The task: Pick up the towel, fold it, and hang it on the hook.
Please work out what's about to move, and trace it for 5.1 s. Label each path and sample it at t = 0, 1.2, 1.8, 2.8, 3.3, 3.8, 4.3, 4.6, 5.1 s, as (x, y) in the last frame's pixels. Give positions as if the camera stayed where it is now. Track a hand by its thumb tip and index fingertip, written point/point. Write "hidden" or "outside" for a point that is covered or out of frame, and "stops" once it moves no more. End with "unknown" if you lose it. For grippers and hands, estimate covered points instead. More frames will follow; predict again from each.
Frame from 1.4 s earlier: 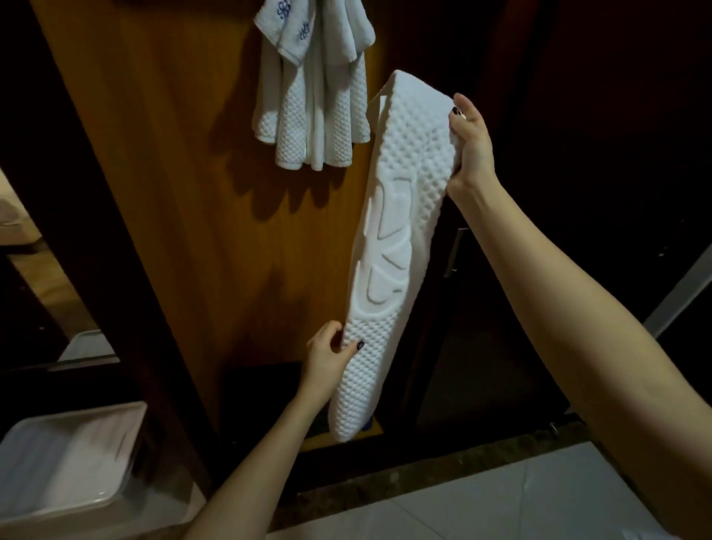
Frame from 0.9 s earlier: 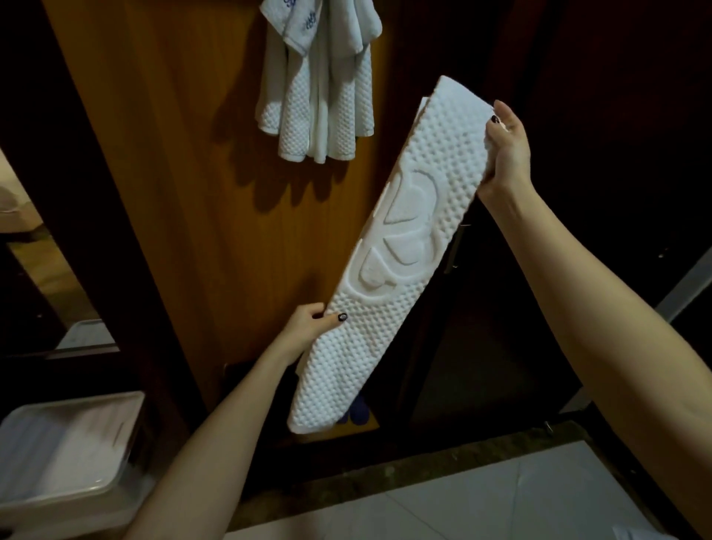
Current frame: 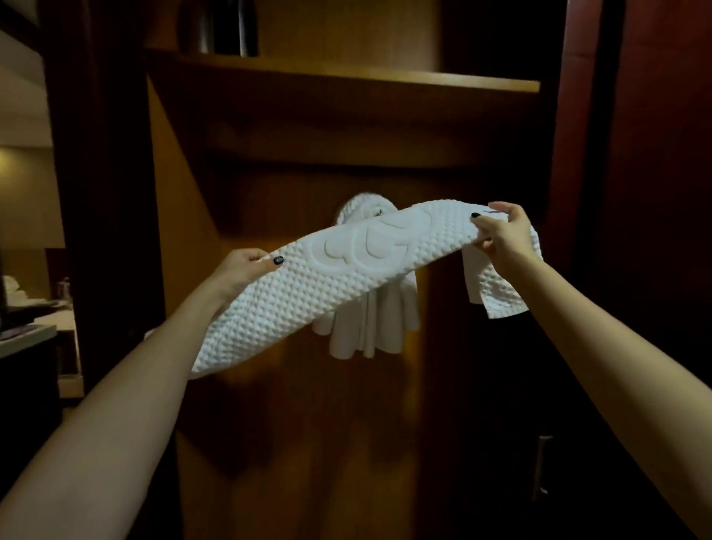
white textured towel with embossed hearts: (365, 247) (352, 192) (365, 191) (363, 189) (367, 190) (370, 191) (422, 286) hidden hidden
left hand: (285, 258)/(279, 271) (294, 197)/(287, 200) (321, 203)/(323, 196) (330, 198)/(336, 190) (322, 298)/(314, 284) (320, 312)/(317, 305) (322, 429)/(305, 401) outside unknown
right hand: (474, 220)/(487, 208) (426, 191)/(428, 194) (431, 195)/(427, 199) (421, 199)/(407, 201) (414, 290)/(424, 280) (416, 313)/(415, 299) (367, 417)/(374, 388) outside unknown

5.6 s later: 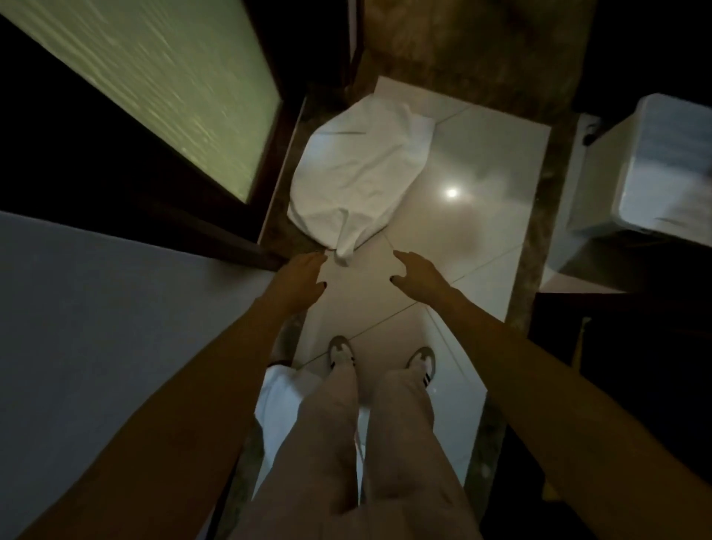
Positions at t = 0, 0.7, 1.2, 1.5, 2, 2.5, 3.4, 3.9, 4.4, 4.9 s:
white quilted towel with embossed logo: (359, 173) (359, 173) (345, 197) (349, 184) (366, 178) (502, 182) outside outside outside hidden
left hand: (321, 282)/(320, 256) (339, 259)/(333, 247) (346, 256)/(347, 248) (357, 246)/(355, 244) (367, 183)/(368, 185) (555, 97)/(548, 89) (710, 71)/outside outside (631, 389)/(645, 390) (646, 460)/(635, 463)
right hand: (389, 277)/(397, 250) (354, 258)/(353, 243) (362, 250)/(360, 246) (371, 240)/(369, 237) (397, 164)/(397, 176) (571, 32)/(562, 54) outside outside unknown

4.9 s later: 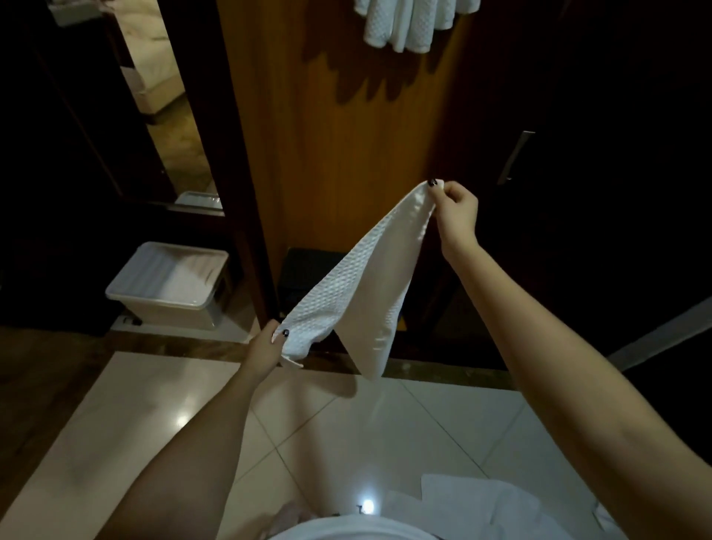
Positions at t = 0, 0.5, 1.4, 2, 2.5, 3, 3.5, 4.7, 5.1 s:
white quilted towel with embossed logo: (369, 284) (393, 317) (380, 250) (380, 268) (374, 270) (373, 269) (367, 268) (347, 230) (368, 244)
left hand: (284, 334)/(286, 338) (378, 213)/(376, 225) (403, 109)/(409, 121) (412, 131)/(418, 129) (408, 127)/(413, 126) (407, 146)/(407, 127) (398, 138)/(405, 141) (319, 74)/(328, 76) (300, 74)/(308, 75)
right hand: (432, 184)/(432, 202) (458, 172)/(450, 191) (426, 133)/(413, 134) (436, 128)/(424, 126) (446, 135)/(432, 146) (447, 121)/(402, 136) (449, 144)/(435, 136) (441, 185)/(462, 190) (473, 108)/(486, 122)

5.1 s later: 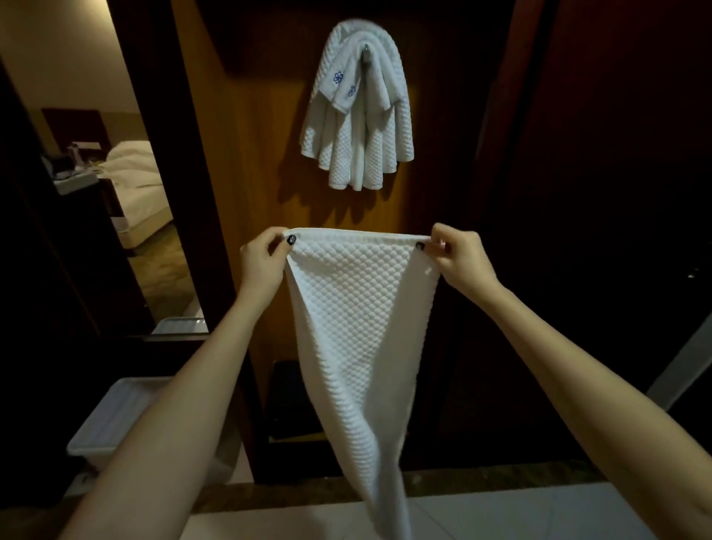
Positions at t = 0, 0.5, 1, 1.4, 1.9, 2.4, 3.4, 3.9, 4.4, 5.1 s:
white quilted towel with embossed logo: (363, 367) (398, 344) (362, 360) (353, 383) (356, 378) (353, 365) (348, 345) (368, 327) (345, 322) (380, 308)
left hand: (289, 236)/(295, 235) (284, 250)/(286, 239) (303, 226)/(306, 230) (309, 256)/(310, 261) (344, 259)/(344, 263) (342, 247)/(351, 239) (292, 220)/(293, 207) (354, 205)/(349, 207) (333, 176)/(337, 188) (335, 266)/(348, 277)
right hand: (429, 245)/(441, 256) (448, 196)/(453, 217) (441, 233)/(460, 241) (425, 273)/(427, 266) (378, 296)/(376, 283) (355, 249)/(361, 250) (358, 216)/(366, 213) (401, 175)/(405, 110) (380, 228)/(414, 176) (393, 185)/(392, 157)

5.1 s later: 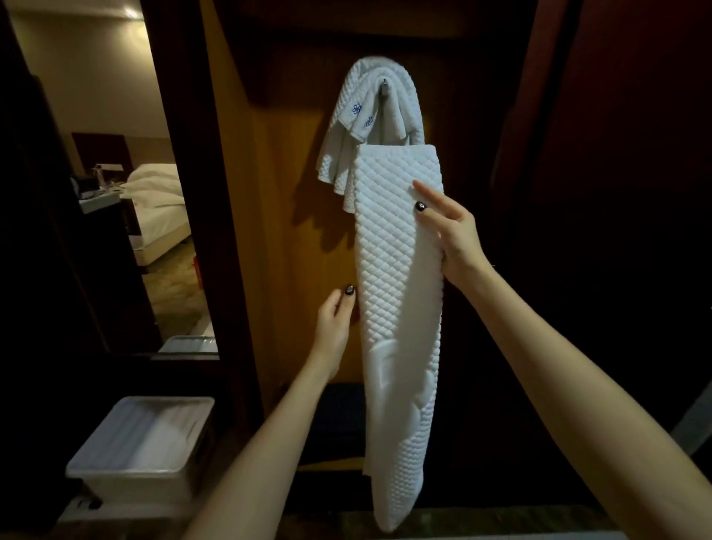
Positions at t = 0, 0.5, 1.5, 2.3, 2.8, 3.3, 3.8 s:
white quilted towel with embossed logo: (398, 334) (421, 359) (417, 338) (431, 372) (417, 363) (436, 319) (444, 313)
left hand: (353, 289)/(366, 301) (391, 327)/(393, 315) (390, 356)/(382, 346) (411, 323)/(433, 324) (402, 292)/(421, 292) (421, 344)/(410, 323) (408, 371)/(392, 369)
right hand: (414, 211)/(413, 184) (449, 210)/(450, 190) (479, 202)/(482, 186) (481, 250)/(501, 240) (447, 297)/(455, 266) (458, 239)/(458, 214) (482, 218)/(477, 200)

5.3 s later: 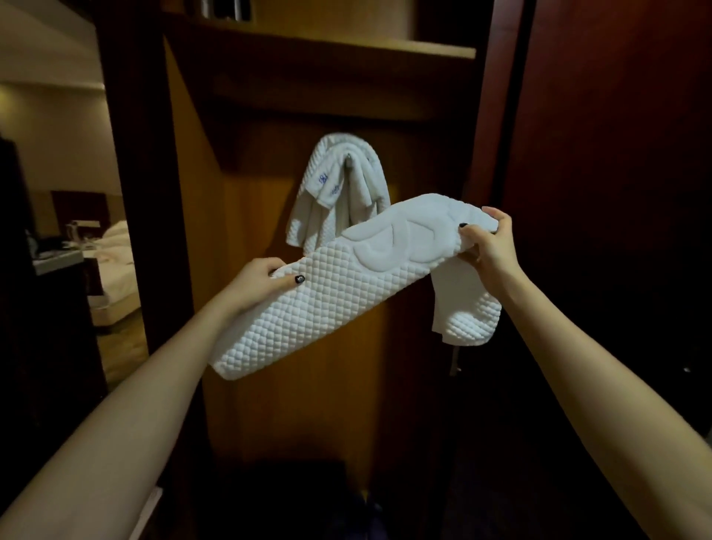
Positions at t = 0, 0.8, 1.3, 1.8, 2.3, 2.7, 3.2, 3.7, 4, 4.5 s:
white quilted towel with embossed logo: (378, 254) (331, 146) (319, 128) (327, 131) (329, 134) (338, 128) (339, 130) (341, 128) stops
left hand: (303, 277)/(295, 284) (285, 158)/(273, 161) (271, 136)/(265, 151) (272, 135)/(271, 137) (273, 160)/(271, 166) (301, 145)/(304, 144) (315, 146)/(314, 136) (312, 136)/(312, 145) (314, 142)/(315, 143) (300, 195)/(299, 185)
right hand: (461, 228)/(480, 211) (389, 124)/(407, 111) (363, 105)/(376, 117) (380, 113)/(377, 121) (380, 127)/(377, 136) (378, 121)/(381, 120) (388, 137)/(378, 146) (374, 144)/(377, 138) (381, 146)/(378, 144) (383, 210)/(387, 203)

